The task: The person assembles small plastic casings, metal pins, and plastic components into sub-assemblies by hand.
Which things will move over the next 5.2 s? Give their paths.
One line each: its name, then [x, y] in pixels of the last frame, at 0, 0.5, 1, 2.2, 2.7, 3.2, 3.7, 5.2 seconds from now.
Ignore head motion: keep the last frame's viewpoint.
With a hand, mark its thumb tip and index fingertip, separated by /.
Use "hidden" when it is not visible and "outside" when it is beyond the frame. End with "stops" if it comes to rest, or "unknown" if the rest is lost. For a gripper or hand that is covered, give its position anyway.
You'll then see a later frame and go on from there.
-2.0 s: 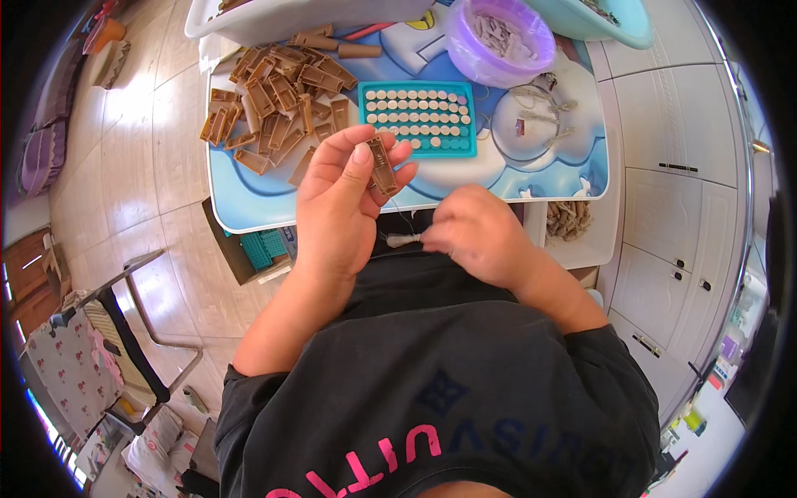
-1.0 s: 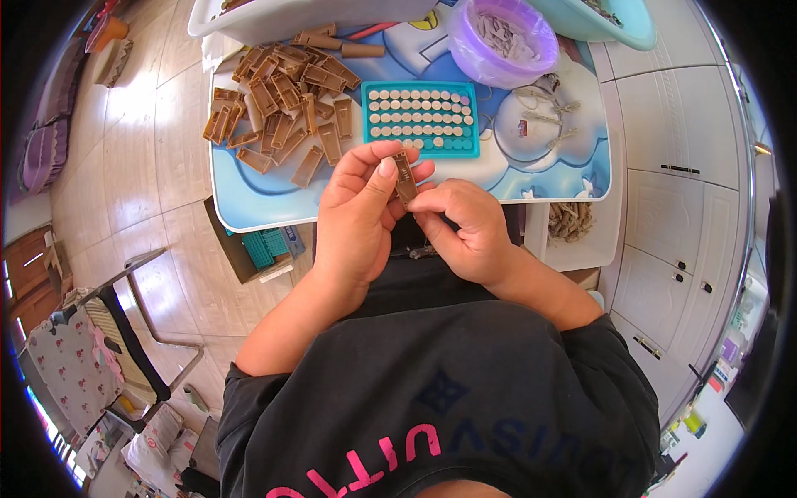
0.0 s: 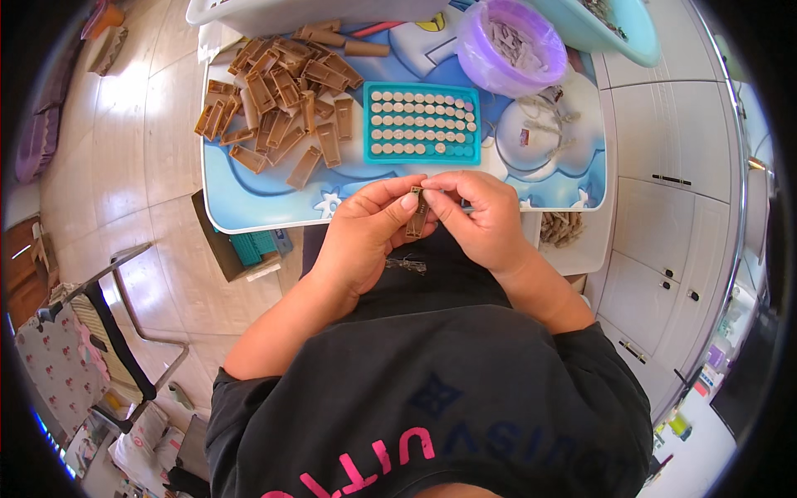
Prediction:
brown plastic casing half: [416, 212] [409, 195] [407, 194] [408, 193] [407, 193] [406, 197] [397, 206] [409, 202]
brown plastic casing cover: [344, 118] [344, 118] [344, 118] [344, 118] [344, 118] [344, 118] [344, 118] [420, 201]
bundled LED wire string: [406, 264] [404, 249] [405, 242] [409, 243] [409, 244] [409, 243] [409, 256] [416, 255]
silver button battery: [440, 148] [440, 150] [407, 183] [408, 183] [406, 184] hidden hidden hidden
silver button battery: [420, 149] [420, 149] [420, 149] [408, 179] [406, 180] hidden hidden hidden
silver button battery: [410, 149] [410, 149] [410, 149] [410, 149] [410, 171] [406, 179] hidden hidden
left hand: [409, 195]/[421, 179] [396, 176]/[408, 164] [397, 178]/[404, 168] [397, 176]/[405, 169] [395, 175]/[404, 167] [396, 174]/[405, 169] [390, 180]/[405, 183] [381, 161]/[426, 163]
right hand: [430, 197]/[431, 185] [450, 152]/[449, 142] [421, 190]/[428, 180] [425, 161]/[427, 151] [424, 173]/[432, 165] [420, 181]/[423, 176] [360, 143]/[351, 107] [425, 231]/[433, 174]

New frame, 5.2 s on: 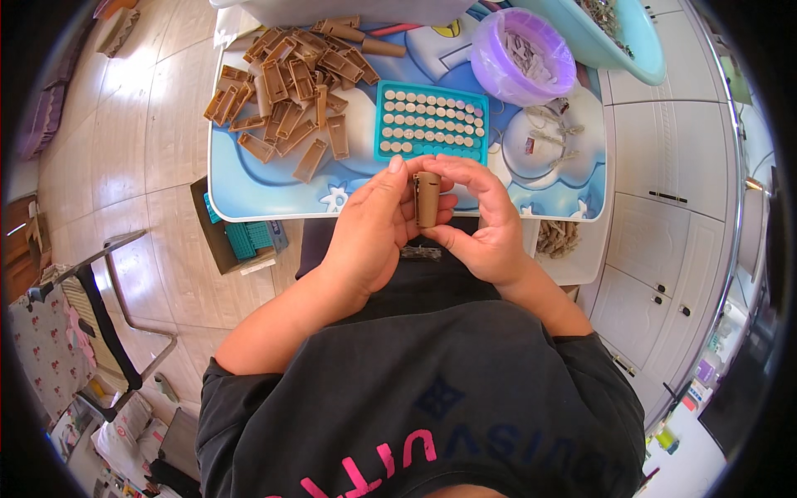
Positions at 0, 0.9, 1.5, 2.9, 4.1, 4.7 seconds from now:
brown plastic casing half: [417, 199] [422, 201] [437, 202] [436, 208] [426, 189] [432, 196]
small clear plastic tab: hidden hidden hidden [531, 52] [458, 170] [448, 178]
left hand: [393, 157]/[436, 163] [408, 164]/[439, 163] [442, 218]/[424, 145] [431, 179]/[456, 182] [415, 158]/[443, 161] [421, 166]/[446, 167]
right hand: [430, 230]/[443, 173] [431, 232]/[445, 175] [451, 207]/[450, 170] [543, 57]/[539, 52] [469, 172]/[470, 169] [456, 181]/[462, 175]

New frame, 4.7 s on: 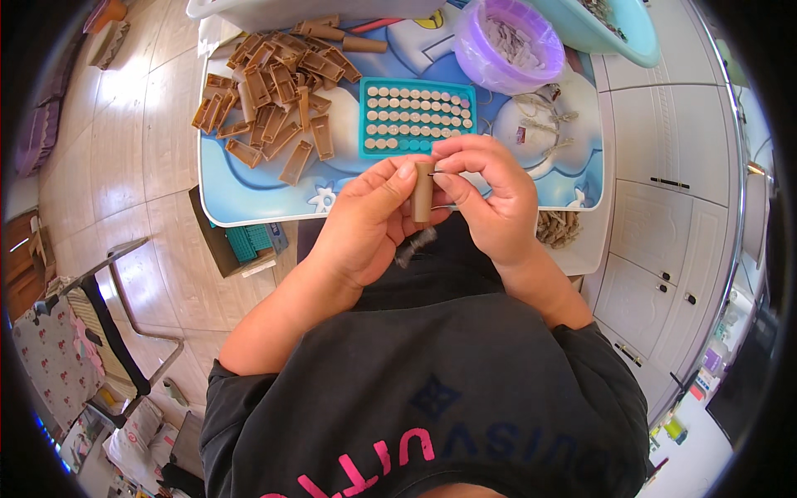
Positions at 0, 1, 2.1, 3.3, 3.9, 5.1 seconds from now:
brown plastic casing half: [418, 192] [426, 195] [406, 171] hidden hidden hidden
brown plastic casing cover: [423, 192] [430, 195] [410, 169] hidden hidden hidden
left hand: [405, 162]/[432, 162] [414, 161]/[434, 169] [386, 149]/[408, 146] [233, 116]/[228, 114] [269, 84]/[256, 96] [413, 176]/[426, 185]
right hand: [442, 175]/[447, 169] [444, 174]/[449, 170] [423, 214]/[443, 214] [619, 228]/[610, 235] [620, 195]/[623, 191] [534, 138]/[521, 122]

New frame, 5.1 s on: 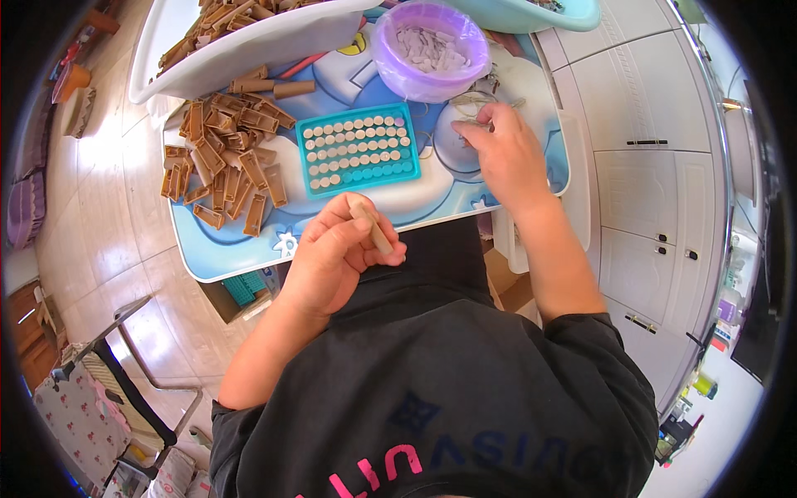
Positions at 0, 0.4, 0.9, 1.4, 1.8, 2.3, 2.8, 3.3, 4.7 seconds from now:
LED wire string with switch: [476, 122] [546, 87] [513, 99] [410, 246] [389, 236] [385, 239] [392, 222] [396, 227] [380, 252]
brown plastic casing half: [371, 227] [362, 224] [375, 221] [386, 208] [362, 211] [369, 203] hidden hidden [348, 225]
left hand: [356, 208]/[371, 213] [365, 219]/[359, 240] [403, 213]/[411, 216] [428, 200]/[421, 185] [397, 198]/[398, 198] [388, 186]/[400, 188] [387, 165]/[400, 168] [394, 173]/[403, 175] [382, 212]/[389, 208]
right hand: [482, 137]/[465, 124] [573, 72]/[570, 61] [556, 90]/[555, 81] [424, 206]/[423, 190] [411, 219]/[412, 197] [500, 226]/[512, 207] [568, 197]/[567, 193] [543, 148]/[545, 138] [405, 230]/[414, 220]

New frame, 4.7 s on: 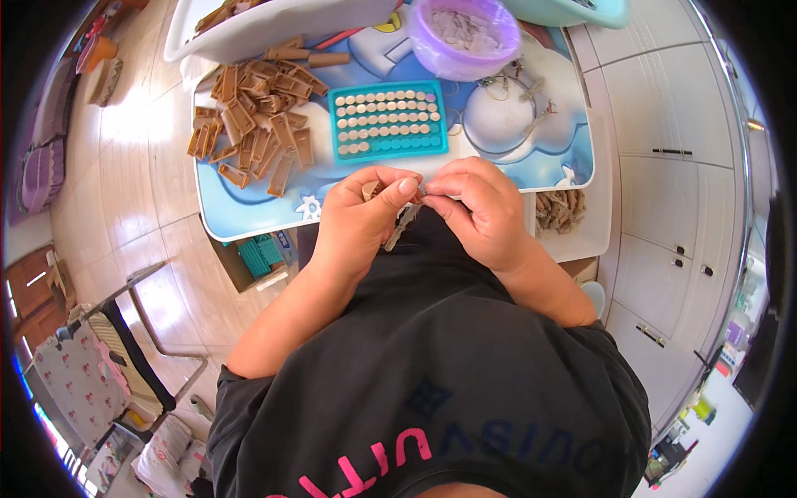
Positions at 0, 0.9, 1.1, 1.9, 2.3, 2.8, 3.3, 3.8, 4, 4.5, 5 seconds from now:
LED wire string with switch: [401, 227] [408, 227] [445, 171] [426, 223] [398, 257] [399, 256] [406, 242] [395, 230] [395, 230] [398, 233] [403, 233]
brown plastic casing half: [372, 192] [384, 201] [390, 215] [407, 232] [395, 198] [406, 201] [408, 205] [395, 193] [394, 196] [398, 203] [400, 202]
left hand: [407, 180]/[414, 178] [422, 197]/[425, 195] [432, 216]/[439, 203] [431, 249]/[435, 205] [383, 169]/[410, 164] [383, 168]/[418, 159] [398, 177]/[421, 164] [379, 168]/[397, 154] [379, 171]/[400, 157] [388, 175]/[408, 161] [384, 177]/[410, 161]
right hand: [428, 201]/[439, 190] [442, 187]/[450, 178] [461, 157]/[472, 155] [458, 154]/[466, 154] [426, 187]/[435, 179] [416, 183]/[418, 172] [420, 181]/[420, 172] [407, 194]/[414, 185] [406, 191]/[409, 183] [409, 181]/[418, 180] [413, 184]/[422, 182]

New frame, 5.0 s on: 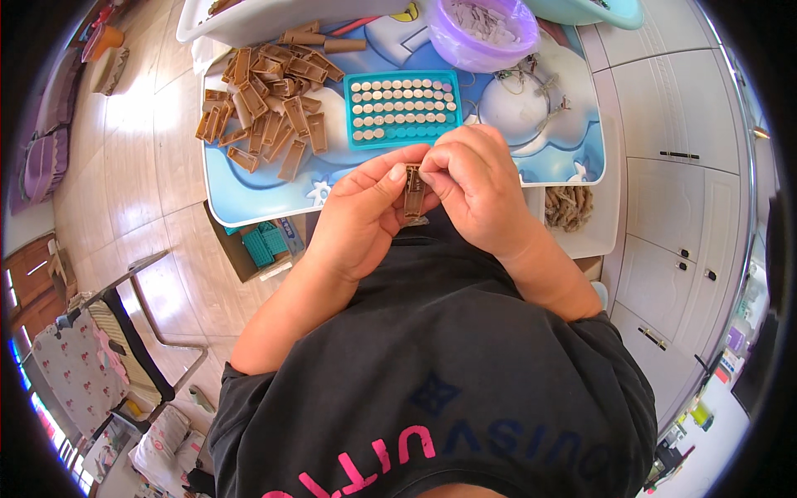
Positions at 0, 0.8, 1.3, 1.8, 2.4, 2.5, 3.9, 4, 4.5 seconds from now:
LED wire string with switch: [417, 222] [420, 215] [405, 223] [390, 230] [405, 232] [409, 231] [369, 234] [368, 234] [367, 223]
brown plastic casing half: [415, 190] [416, 190] [409, 189] [395, 164] [386, 168] [387, 168] [382, 190] [374, 186] [368, 177]
silver button battery: [379, 133] [379, 133] [379, 133] [379, 133] [379, 133] [379, 133] [379, 133] [378, 134] [364, 159]
left hand: [400, 164]/[426, 149] [403, 173]/[420, 147] [403, 166]/[415, 147] [383, 147]/[384, 131] [376, 148]/[377, 135] [376, 149]/[378, 135] [368, 170]/[388, 159] [360, 168]/[380, 156] [354, 161]/[369, 147]
right hand: [429, 173]/[439, 170] [432, 169]/[443, 168] [424, 170]/[435, 165] [389, 202]/[416, 157] [400, 206]/[406, 189] [399, 207]/[404, 192] [396, 137]/[390, 125] [393, 138]/[384, 125] [380, 161]/[383, 151]

